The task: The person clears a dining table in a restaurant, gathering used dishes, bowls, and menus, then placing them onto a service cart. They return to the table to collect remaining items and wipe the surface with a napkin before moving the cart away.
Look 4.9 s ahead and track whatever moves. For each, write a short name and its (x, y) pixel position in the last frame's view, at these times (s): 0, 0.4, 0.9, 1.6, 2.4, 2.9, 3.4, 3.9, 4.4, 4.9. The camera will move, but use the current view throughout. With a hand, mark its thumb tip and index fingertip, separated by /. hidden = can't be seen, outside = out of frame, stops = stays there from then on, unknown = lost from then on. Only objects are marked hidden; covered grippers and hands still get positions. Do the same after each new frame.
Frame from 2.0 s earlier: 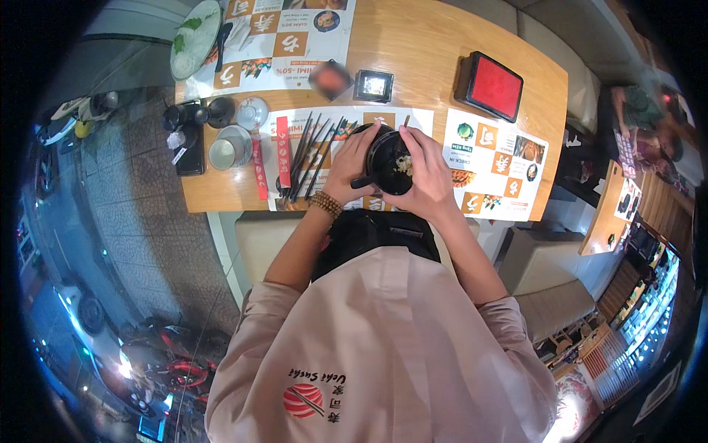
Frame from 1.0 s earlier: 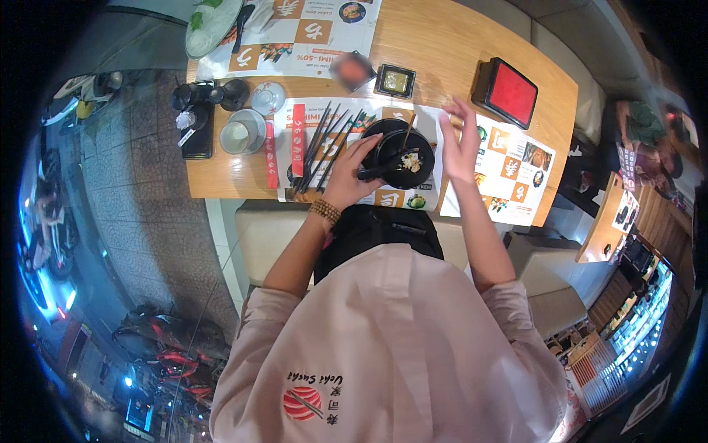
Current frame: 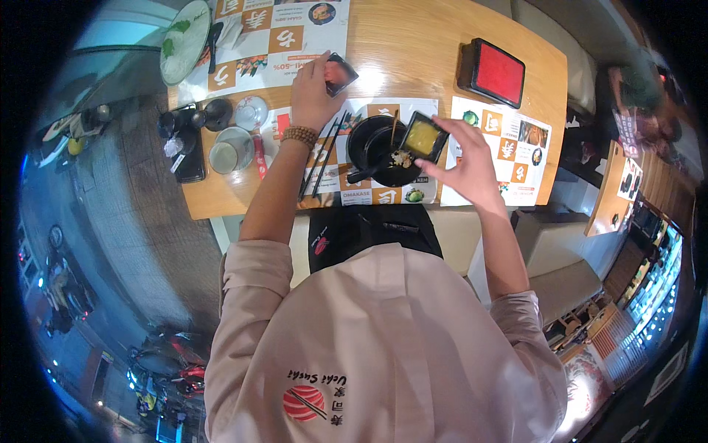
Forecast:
red and black bento box: (493, 72) (493, 72) (493, 72) (493, 72) (493, 72) (493, 72) (493, 72) (493, 72) (485, 67) (478, 68)
square black dish of pickled ginger: (336, 74) (340, 90) (396, 154) (398, 157) (404, 157) (412, 167) (423, 181) (419, 190) (411, 203) (427, 214)
square black dish of yellow sauce: (424, 137) (399, 157) hidden hidden hidden hidden hidden hidden hidden hidden
small black bowl with spoon: (395, 158) (395, 158) (395, 158) (395, 158) (397, 157) (403, 165) (416, 180) (413, 188) (406, 197) (423, 209)
speckled black bowl: (372, 141) (372, 141) (372, 141) (372, 141) (373, 143) (386, 147) (403, 156) (403, 157) (404, 163) (418, 173)
left hand: (343, 93)/(329, 54) (347, 110)/(332, 62) (386, 176)/(413, 128) (285, 156)/(295, 152) (355, 143)/(366, 140) (360, 139)/(376, 136) (374, 137)/(385, 147) (375, 135)/(387, 152) (372, 146)/(379, 164) (387, 171)/(398, 174)
right hand: (425, 161)/(436, 119) (403, 180)/(408, 140) (425, 178)/(438, 131) (444, 135)/(423, 120) (422, 124)/(392, 124) (436, 140)/(411, 130) (461, 156)/(427, 143) (493, 173)/(454, 137) (510, 85)/(517, 91) (499, 70)/(488, 70)

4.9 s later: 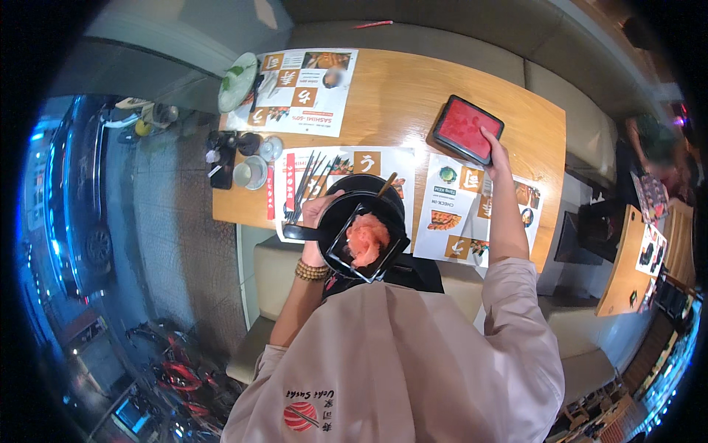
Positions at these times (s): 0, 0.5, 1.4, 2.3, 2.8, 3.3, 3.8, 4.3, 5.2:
red and black bento box: (467, 130) (494, 171) (517, 271) (585, 294) (582, 340) (585, 371) (558, 396) (535, 412) outside
square black dish of pickled ginger: (367, 241) (387, 245) (463, 229) (558, 260) (590, 295) (599, 313) (597, 360) (572, 395) (533, 440)
small black bowl with spoon: (361, 235) (381, 241) (460, 222) (557, 253) (590, 290) (600, 311) (599, 358) (574, 393) (535, 439)
speckled black bowl: (364, 206) (383, 213) (467, 207) (563, 240) (595, 284) (601, 312) (600, 358) (574, 395) (536, 438)
left hand: (338, 200)/(351, 207) (357, 203)/(370, 211) (448, 186)/(454, 191) (556, 218)/(556, 227) (598, 263)/(594, 271) (608, 294)/(603, 300) (606, 350)/(603, 352) (582, 389)/(578, 390) (543, 435)/(538, 435)
right hand: (483, 128)/(479, 131) (519, 180)/(510, 168) (540, 287)/(534, 269) (599, 308)/(594, 292) (587, 356)/(584, 345) (591, 385)/(591, 373) (563, 412)/(557, 406) (537, 428)/(535, 421) outside

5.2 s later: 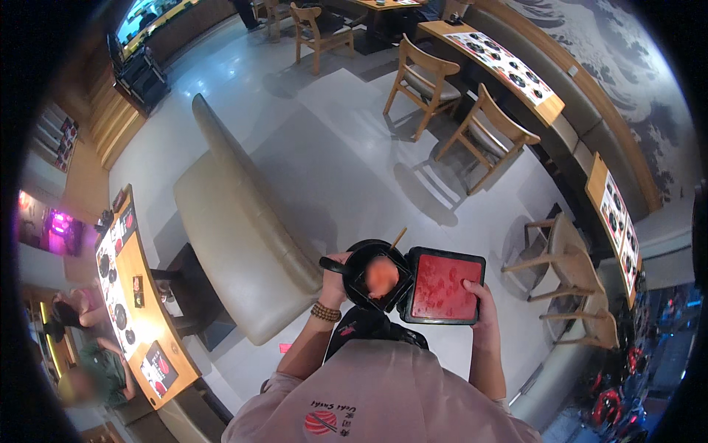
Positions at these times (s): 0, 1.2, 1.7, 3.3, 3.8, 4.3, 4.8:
red and black bento box: (445, 287) (343, 49) (282, 27) (177, 30) (165, 32) (155, 34) (145, 39)
square black dish of pickled ginger: (382, 277) (316, 87) (266, 63) (171, 49) (159, 47) (149, 46) (141, 50)
small black bowl with spoon: (376, 275) (313, 88) (263, 64) (169, 50) (158, 48) (149, 47) (140, 51)
speckled black bowl: (374, 267) (309, 85) (260, 64) (169, 50) (157, 48) (148, 47) (140, 51)
left hand: (354, 254)/(364, 258) (296, 87)/(302, 87) (250, 67)/(255, 66) (164, 52)/(167, 52) (153, 50)/(155, 50) (144, 50)/(146, 49) (136, 55)/(137, 54)
right hand: (467, 281)/(457, 271) (357, 51)/(356, 58) (293, 27)/(295, 35) (182, 28)/(185, 31) (171, 30)/(173, 34) (159, 31)/(161, 34) (148, 36)/(149, 39)

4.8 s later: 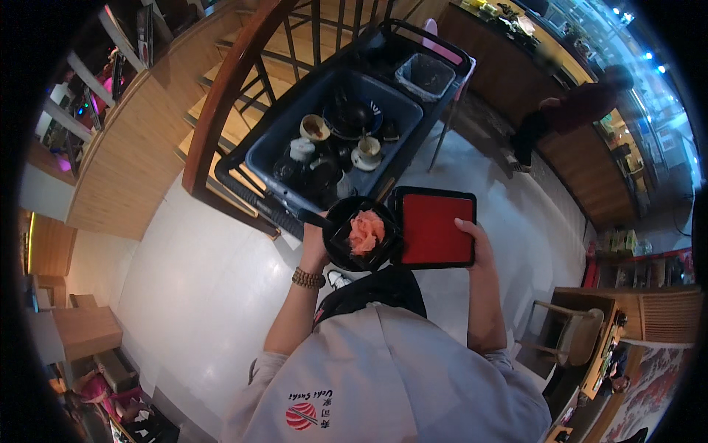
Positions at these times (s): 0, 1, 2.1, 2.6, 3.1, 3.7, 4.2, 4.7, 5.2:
red and black bento box: (435, 228) (386, 120) (339, 104) (340, 100) (339, 107) (344, 91) stops
square black dish of pickled ginger: (365, 233) (319, 185) (315, 196) (317, 195) (315, 197) (315, 192) (329, 172) (333, 167) (337, 166)
small black bowl with spoon: (360, 234) (320, 184) (317, 196) (318, 193) (316, 195) (318, 191) (331, 172) (334, 168) (336, 167)
speckled black bowl: (358, 229) (330, 178) (328, 189) (329, 187) (327, 187) (329, 185) hidden hidden hidden
left hand: (335, 216)/(345, 216) (299, 177)/(313, 163) (302, 187)/(312, 176) (294, 185)/(313, 172) (295, 186)/(311, 172) (300, 181)/(310, 171) (310, 183)/(308, 175) (318, 178)/(313, 173) (305, 189)/(316, 177)
right hand: (458, 222)/(448, 213) (398, 110)/(390, 116) (353, 91)/(347, 100) (358, 89)/(348, 98) (362, 98)/(354, 117) (363, 146)/(352, 120) (361, 182)/(342, 126) (360, 180)/(341, 120) (358, 172)/(339, 114)

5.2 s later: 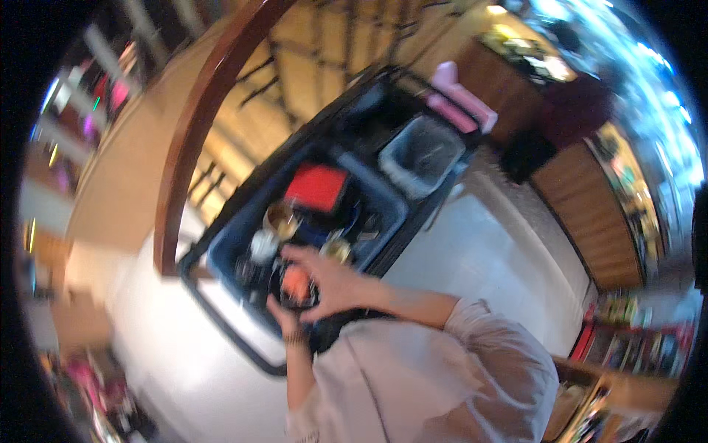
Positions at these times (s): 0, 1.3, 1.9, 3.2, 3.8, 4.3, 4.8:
square black dish of pickled ginger: (297, 285) (311, 229) (317, 269) (330, 266) (327, 259) (408, 157) (418, 159)
small black bowl with spoon: (297, 285) (304, 240) (315, 274) (323, 272) stops
speckled black bowl: hidden (300, 295) (275, 309) (284, 299) (282, 299) (286, 302) (287, 307)
left hand: (270, 291)/(285, 275) (278, 298)/(286, 295) (259, 311)/(260, 303) (263, 303)/(268, 298) (261, 303)/(264, 294) (266, 303)/(269, 293) (267, 310)/(271, 299)
right hand: (306, 315)/(291, 250) (314, 268)/(307, 195) (329, 292)/(306, 245) (333, 250)/(335, 247) (337, 249)/(338, 248) (425, 157)/(424, 162) (424, 156)/(428, 152)

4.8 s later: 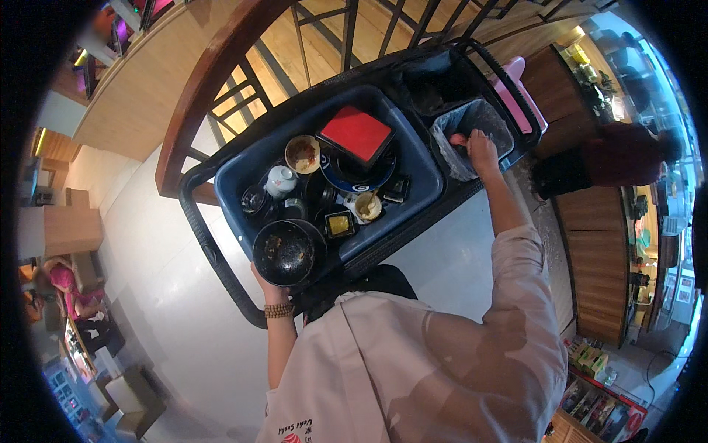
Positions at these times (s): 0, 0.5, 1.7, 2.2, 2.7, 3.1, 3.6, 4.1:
square black dish of pickled ginger: (460, 141) (481, 126) hidden hidden hidden hidden hidden hidden
speckled black bowl: (285, 253) (287, 255) (310, 241) (330, 211) (397, 175) (357, 211) (391, 180) (480, 138)
black bowl with leftover soup: hidden hidden hidden (319, 239) (293, 233) (278, 228) (288, 237) (293, 238)
left hand: (264, 251)/(270, 241) (262, 253)/(267, 241) (288, 233)/(301, 235) (291, 228)/(303, 232) (265, 228)/(275, 223) (252, 226)/(261, 221) (262, 233)/(271, 225) (266, 234)/(277, 227)
right hand: (467, 140)/(472, 138) (492, 136)/(491, 136) (317, 274)/(300, 205) (330, 242)/(335, 167) (385, 198)/(410, 140) (361, 234)/(359, 176) (380, 204)/(411, 147) (464, 143)/(495, 109)

